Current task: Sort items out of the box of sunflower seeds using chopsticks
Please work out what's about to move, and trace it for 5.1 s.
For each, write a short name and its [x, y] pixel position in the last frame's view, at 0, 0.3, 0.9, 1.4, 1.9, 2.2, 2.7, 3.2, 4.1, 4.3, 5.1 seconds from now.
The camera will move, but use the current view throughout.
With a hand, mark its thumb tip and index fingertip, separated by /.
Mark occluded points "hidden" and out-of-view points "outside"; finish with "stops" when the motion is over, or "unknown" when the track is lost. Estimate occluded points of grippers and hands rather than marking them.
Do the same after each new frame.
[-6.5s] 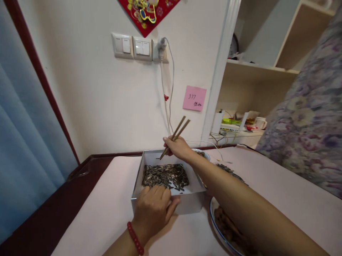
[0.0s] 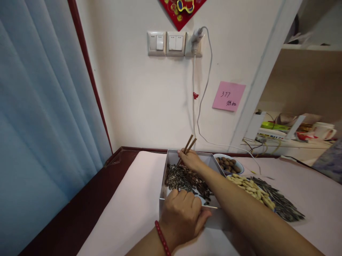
pair of wooden chopsticks: [186, 151] [183, 154] [189, 145] [326, 137] [286, 140] [197, 143] [183, 150] [189, 149] [188, 147] [190, 141] [330, 155]
right hand: [175, 155]/[177, 153] [173, 157]/[175, 154] [177, 147]/[178, 147] [285, 132]/[280, 141] [256, 132]/[251, 142] [184, 144]/[184, 149] [172, 157]/[173, 155] [179, 154]/[181, 152] [178, 151]/[179, 150] [179, 143]/[180, 143] [296, 150]/[294, 157]

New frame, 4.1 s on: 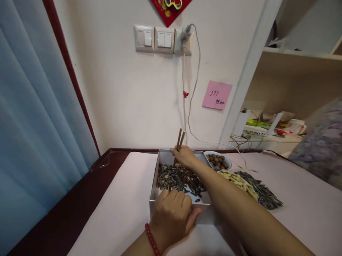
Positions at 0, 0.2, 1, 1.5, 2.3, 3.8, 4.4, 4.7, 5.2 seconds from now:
pair of wooden chopsticks: [179, 146] [180, 140] [301, 148] [243, 131] [172, 151] [174, 151] [176, 148] [179, 141] [313, 126]
right hand: [169, 151]/[170, 149] [170, 143]/[171, 143] [275, 145]/[273, 151] [225, 132]/[223, 138] [162, 158]/[164, 156] [164, 156]/[165, 155] [165, 154]/[166, 153] [167, 146]/[168, 147] [272, 126]/[270, 137]

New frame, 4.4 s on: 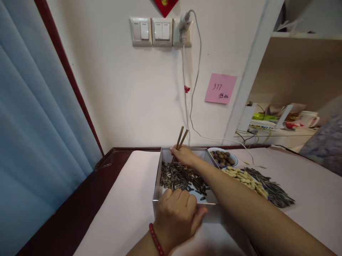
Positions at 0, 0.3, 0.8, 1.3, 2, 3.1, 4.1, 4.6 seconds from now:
pair of wooden chopsticks: [179, 145] [181, 139] [334, 116] [315, 130] [200, 153] [196, 155] [236, 140] [325, 151]
right hand: [168, 152]/[169, 151] [170, 144]/[171, 145] [284, 119]/[282, 131] [275, 129]/[270, 138] [186, 162]/[187, 163] [187, 152]/[188, 153] [227, 129]/[223, 141] [307, 136]/[303, 147]

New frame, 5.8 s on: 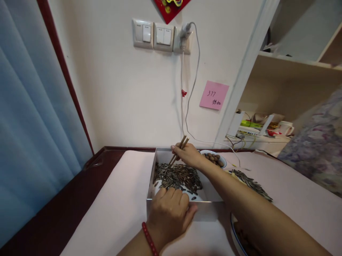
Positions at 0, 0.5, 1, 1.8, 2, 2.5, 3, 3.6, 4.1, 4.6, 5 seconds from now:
pair of wooden chopsticks: [177, 153] [178, 151] [177, 153] [178, 152] [190, 146] outside outside [212, 158] [199, 163] [251, 154] [315, 173]
right hand: [170, 148]/[171, 151] [171, 148]/[173, 151] [169, 150]/[172, 153] [171, 146]/[172, 147] [184, 136]/[182, 144] [335, 135]/[318, 149] [334, 154]/[318, 164] [204, 152]/[203, 154] [189, 162]/[190, 158] [240, 145]/[234, 149] [309, 159]/[299, 157]

